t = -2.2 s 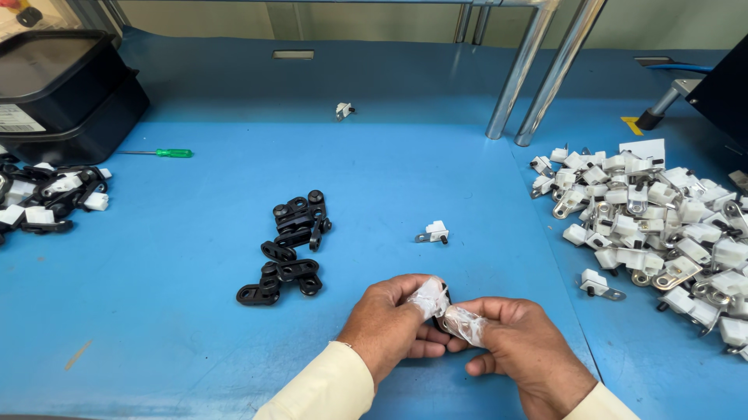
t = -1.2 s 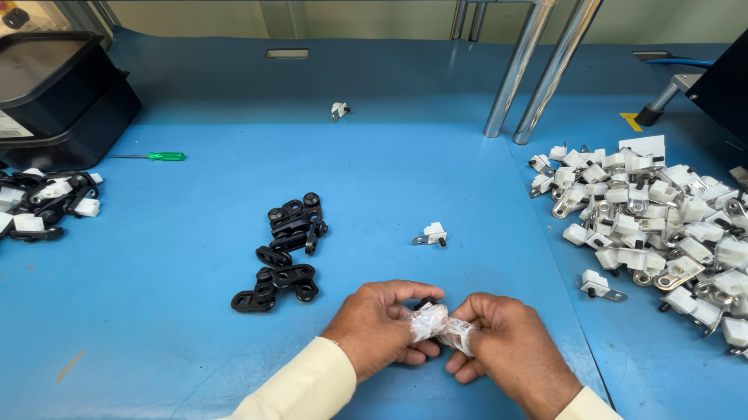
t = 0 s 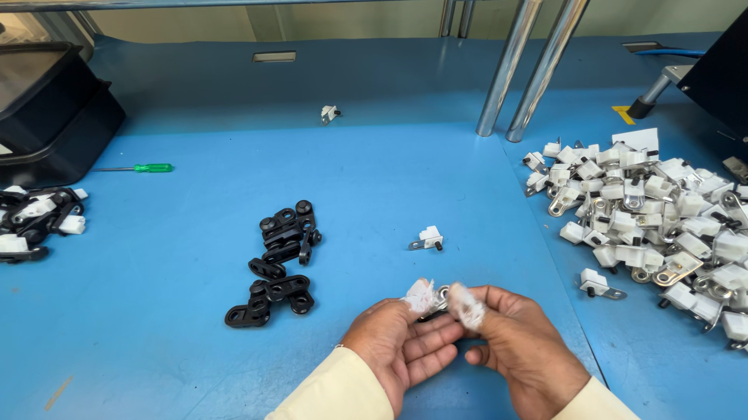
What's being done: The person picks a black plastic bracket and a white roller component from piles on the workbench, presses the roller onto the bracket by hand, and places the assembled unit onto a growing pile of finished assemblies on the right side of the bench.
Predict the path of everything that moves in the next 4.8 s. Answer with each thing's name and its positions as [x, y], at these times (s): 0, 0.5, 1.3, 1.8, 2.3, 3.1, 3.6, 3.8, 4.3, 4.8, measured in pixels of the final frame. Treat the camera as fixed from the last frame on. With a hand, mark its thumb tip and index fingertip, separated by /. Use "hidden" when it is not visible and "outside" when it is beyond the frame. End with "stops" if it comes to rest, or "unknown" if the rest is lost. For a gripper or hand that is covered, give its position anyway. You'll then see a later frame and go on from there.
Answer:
black bracket with white roller and metal tab: [435, 301] [433, 305] [435, 302] [440, 308] [445, 305] [450, 304] [448, 308] [452, 307] [453, 306] [459, 313]
left hand: [417, 301]/[433, 303] [410, 312]/[421, 310] [438, 309]/[429, 274] [421, 312]/[439, 285] [434, 299]/[437, 290] [446, 296]/[438, 292] [437, 308]/[436, 290] [444, 308]/[438, 291] [451, 305]/[449, 293] [456, 314]/[449, 303]
right hand: [459, 296]/[453, 310] [471, 301]/[459, 299] [460, 320]/[452, 316] [464, 308]/[455, 321] [467, 312]/[456, 313] [482, 294]/[462, 308] [474, 298]/[460, 311] [480, 295]/[466, 306] [486, 317]/[474, 287] [491, 321]/[487, 303]

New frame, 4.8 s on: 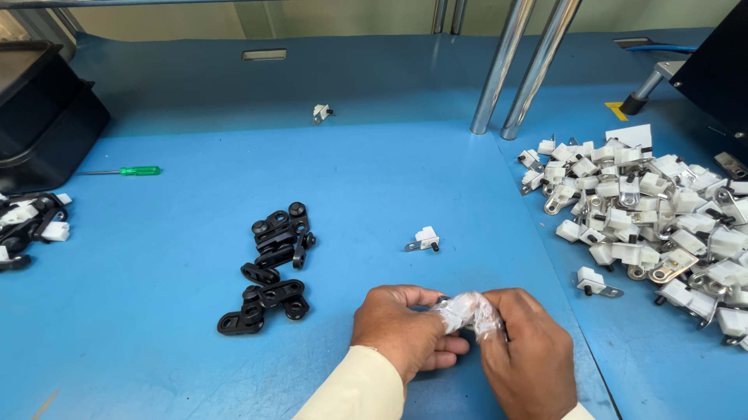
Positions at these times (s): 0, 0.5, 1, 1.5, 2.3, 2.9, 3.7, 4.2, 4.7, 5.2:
black bracket with white roller and metal tab: [456, 313] [454, 307] [457, 309] [461, 310] [467, 319] [468, 311] [473, 318] stops
left hand: [453, 313]/[446, 303] [448, 325]/[455, 282] [449, 325]/[453, 292] [445, 323]/[453, 302] [452, 322]/[450, 309] [448, 311]/[452, 310] [465, 309]/[457, 318] [472, 301]/[458, 315] [459, 315]/[455, 311] [468, 329]/[469, 290]
right hand: [488, 320]/[484, 301] [485, 323]/[471, 308] [487, 310]/[471, 300] [495, 304]/[483, 289] [493, 307]/[479, 300] [503, 299]/[487, 315] [493, 312]/[482, 316] [499, 313]/[486, 313] [497, 324]/[493, 308] [500, 321]/[487, 310]

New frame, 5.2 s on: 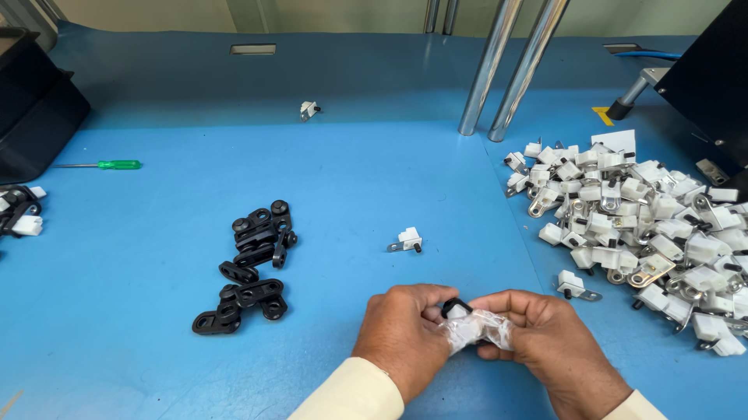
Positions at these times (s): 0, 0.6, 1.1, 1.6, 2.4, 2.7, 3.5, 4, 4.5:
black bracket with white roller and metal tab: [460, 315] [470, 317] [475, 320] [477, 326] [474, 309] [466, 292] [460, 296] [398, 268] outside
left hand: [451, 330]/[454, 291] [456, 324]/[461, 302] [464, 326]/[460, 305] [470, 333]/[463, 309] [456, 303]/[464, 303] [456, 298]/[459, 303] [439, 308]/[445, 303] [373, 282]/[378, 259] [23, 231]/[27, 208]
right hand: [485, 322]/[472, 311] [501, 300]/[481, 299] [500, 316]/[480, 313] [483, 308]/[473, 320] [485, 284]/[474, 289] [496, 287]/[480, 307] [482, 291]/[470, 295] [450, 274]/[440, 281] [439, 312]/[434, 308]

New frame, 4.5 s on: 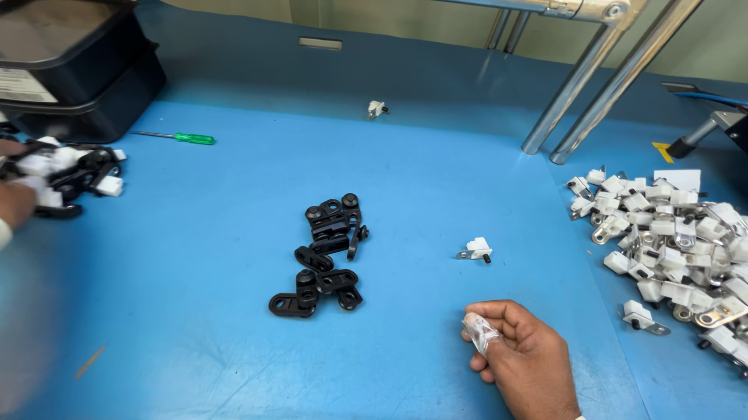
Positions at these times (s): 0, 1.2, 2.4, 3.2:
white roller with metal tab: hidden [482, 293] [487, 327] [475, 322]
black plastic bracket: [337, 280] [337, 280] [377, 277] [380, 275]
left hand: [75, 189]/[81, 168] [445, 307]/[439, 293] [344, 285]/[341, 269] [364, 273]/[384, 265]
right hand: [473, 325]/[467, 321] [488, 310]/[484, 281] [483, 344]/[488, 307] [472, 336]/[472, 295]

